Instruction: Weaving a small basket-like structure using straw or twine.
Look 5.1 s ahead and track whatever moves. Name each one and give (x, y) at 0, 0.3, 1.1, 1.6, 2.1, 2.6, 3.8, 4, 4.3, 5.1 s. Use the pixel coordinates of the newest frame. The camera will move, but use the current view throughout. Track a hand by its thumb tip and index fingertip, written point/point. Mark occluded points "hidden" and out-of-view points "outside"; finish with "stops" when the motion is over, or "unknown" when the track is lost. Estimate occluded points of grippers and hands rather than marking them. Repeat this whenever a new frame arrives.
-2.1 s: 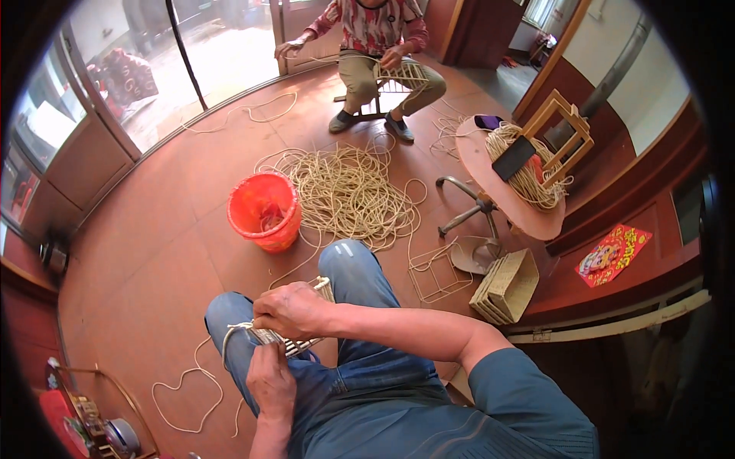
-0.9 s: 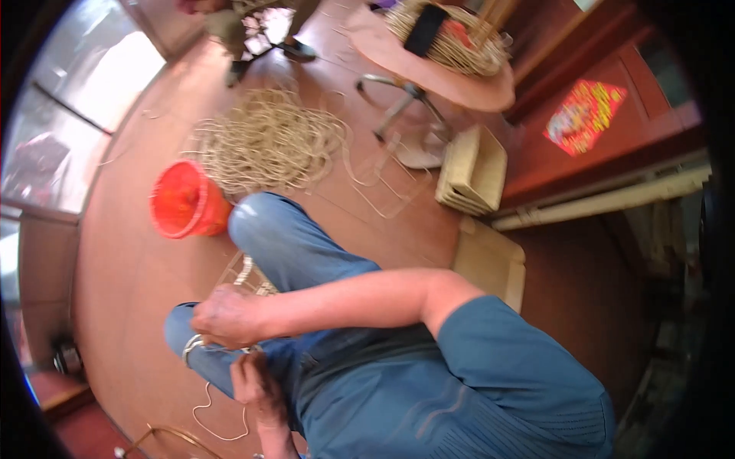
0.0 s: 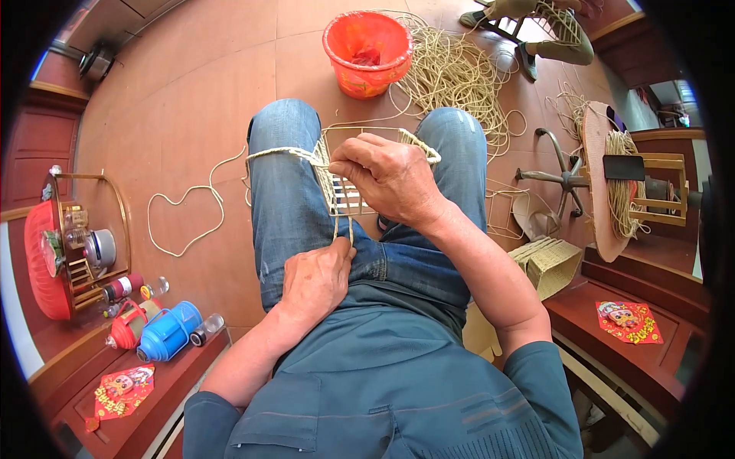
working strand of straw twine: (281, 151) (282, 152) (269, 137) (271, 194) (176, 70) (306, 163) (317, 172) (323, 200) (292, 233) (190, 252)
left hand: (353, 252)/(342, 258) (344, 255)/(336, 261) (323, 169)/(336, 199) (259, 59)/(292, 81) unknown
right hand: (334, 168)/(342, 161) (335, 173)/(342, 166) (344, 175)/(346, 168) (337, 175)/(349, 171) (333, 166)/(350, 167) (337, 169)/(341, 162) (343, 177)/(335, 158) (342, 187)/(333, 159) (341, 184)/(335, 154) (342, 187)/(320, 165)

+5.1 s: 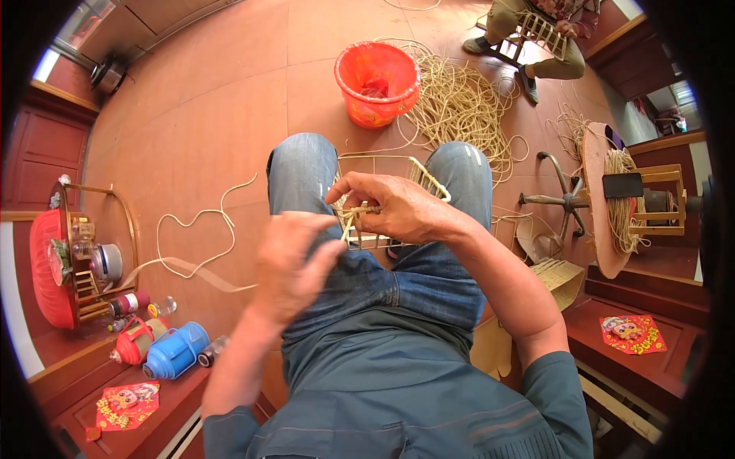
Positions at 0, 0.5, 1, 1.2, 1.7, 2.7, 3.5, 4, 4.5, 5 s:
small partly woven basket frame: (385, 199) (383, 200) (384, 201) (386, 200) (386, 199) (385, 199) (383, 198) (387, 213) (388, 215) (383, 203)
working strand of straw twine: (212, 279) (281, 267) (286, 259) (280, 261) (281, 259) (340, 217) (332, 198) (293, 188) (294, 194) (294, 194)
left hand: (322, 241)/(316, 220) (352, 228)/(339, 218) (350, 228)/(354, 224) (351, 228)/(345, 215) (348, 229)/(342, 221) (331, 218)/(321, 216) (323, 189)/(322, 185) (349, 232)/(338, 216) (362, 227)/(349, 230) (341, 226)/(337, 228)
right hand: (359, 221)/(338, 199) (362, 223)/(334, 197) (359, 225)/(335, 196) (359, 225)/(336, 199) (361, 225)/(336, 200) (353, 223)/(356, 207) (354, 212)/(353, 204) (352, 212)/(355, 217) (357, 214)/(358, 218) (358, 215)/(356, 206)

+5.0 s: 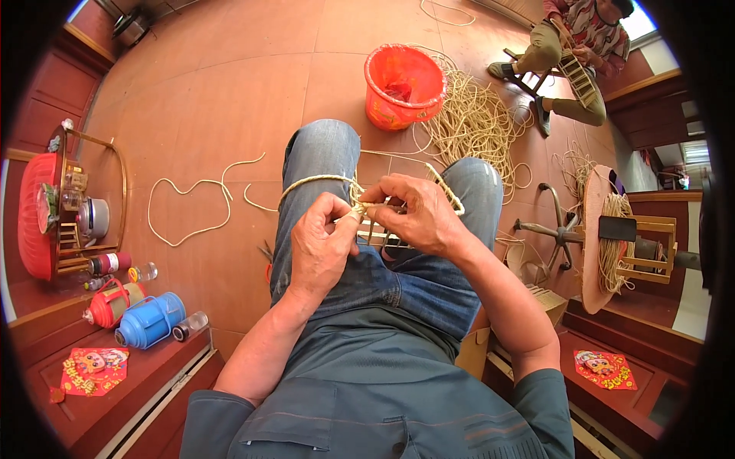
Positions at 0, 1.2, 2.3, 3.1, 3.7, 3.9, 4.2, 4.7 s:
working strand of straw twine: (312, 178) (267, 185) (309, 177) (315, 144) (312, 151) (311, 157) (311, 160) (308, 170)
left hand: (354, 219)/(350, 219) (198, 149)/(206, 147) (330, 204)/(337, 202) (342, 198)/(353, 192) (364, 221)/(344, 185) (370, 219)/(354, 187) (363, 213)/(353, 179) (353, 221)/(356, 207)
right hand: (373, 211)/(371, 201) (355, 209)/(369, 207) (356, 200)/(368, 197) (366, 208)/(365, 196) (368, 206)/(370, 200) (369, 207)/(373, 202) (369, 208)/(370, 203) (373, 214)/(371, 202)

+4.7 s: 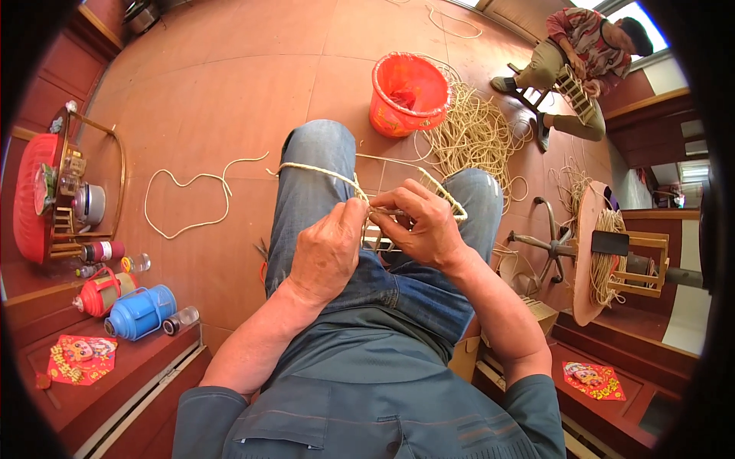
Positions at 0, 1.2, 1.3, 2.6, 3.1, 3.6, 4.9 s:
small partly woven basket frame: (400, 204) (399, 205) (400, 206) (422, 215) (414, 210) (411, 204) (398, 207)
working strand of straw twine: (316, 169) (233, 153) (234, 152) (450, 178) (316, 191) (351, 151) (441, 188)
left hand: (356, 221)/(361, 208) (119, 100)/(119, 108) (117, 94)/(117, 101) (445, 173)/(441, 172) (449, 188)/(452, 182) (460, 180)/(463, 178) (437, 174)/(430, 175)
right hand: (376, 216)/(376, 204) (378, 216)/(390, 217) (379, 216)/(391, 218) (450, 189)/(448, 188) (456, 198)/(458, 194) (456, 196)/(455, 192) (455, 206)/(456, 196)

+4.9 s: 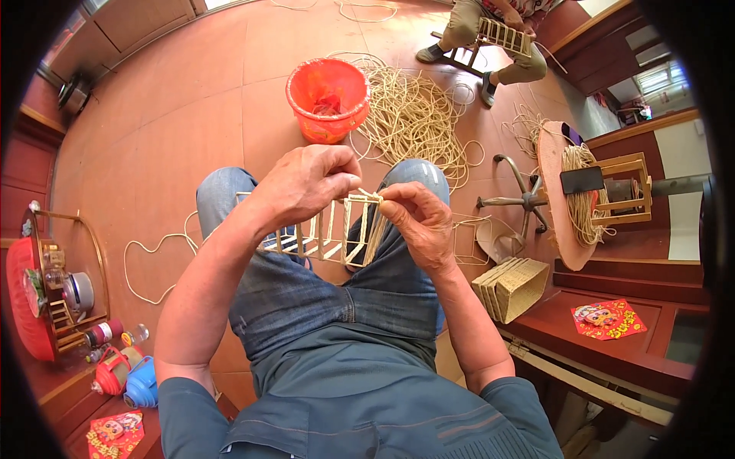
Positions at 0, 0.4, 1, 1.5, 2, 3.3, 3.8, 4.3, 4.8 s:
working strand of straw twine: (362, 193) (247, 200) (251, 195) (270, 200) (304, 203) (217, 266) (292, 185) (199, 171) (261, 194)
left hand: (352, 181)/(348, 184) (355, 222)/(355, 208) (372, 247)/(361, 246) (371, 268)/(365, 272) (345, 296)/(335, 299) (373, 256)/(375, 207) (342, 260)/(356, 217) (22, 151)/(31, 128) (359, 270)/(353, 215)
right hand: (381, 207)/(381, 195) (381, 205)/(376, 197) (386, 210)/(384, 199) (383, 214)/(382, 208) (377, 228)/(384, 215) (384, 223)/(382, 224) (375, 239)/(384, 226) (374, 227)/(384, 225) (381, 224)/(385, 221)

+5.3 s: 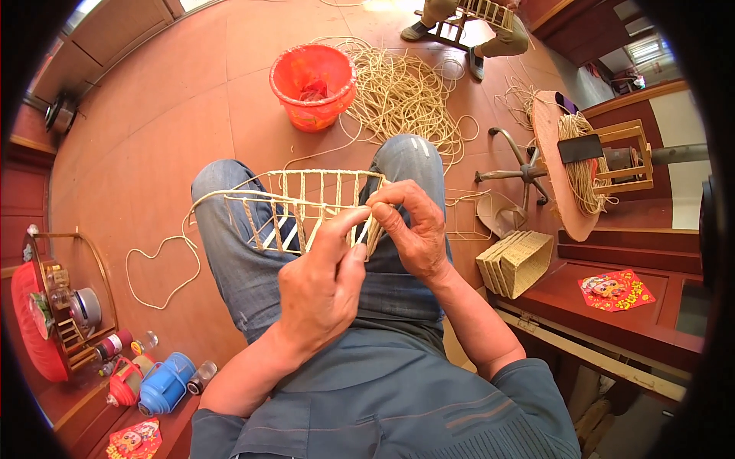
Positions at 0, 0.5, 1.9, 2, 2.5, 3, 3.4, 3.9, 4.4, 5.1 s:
working strand of straw twine: (247, 193) (191, 193) (316, 245) (255, 242) (244, 152) (245, 161) (230, 236) (206, 210) (253, 184) (282, 188)
right hand: (373, 209)/(377, 203) (365, 208)/(374, 206) (366, 223)/(369, 208) (364, 219)/(368, 209) (363, 201)/(368, 197) (366, 202)/(365, 205) (368, 209)/(365, 205) (357, 213)/(364, 207) (360, 204)/(363, 196) (364, 203)/(364, 200)

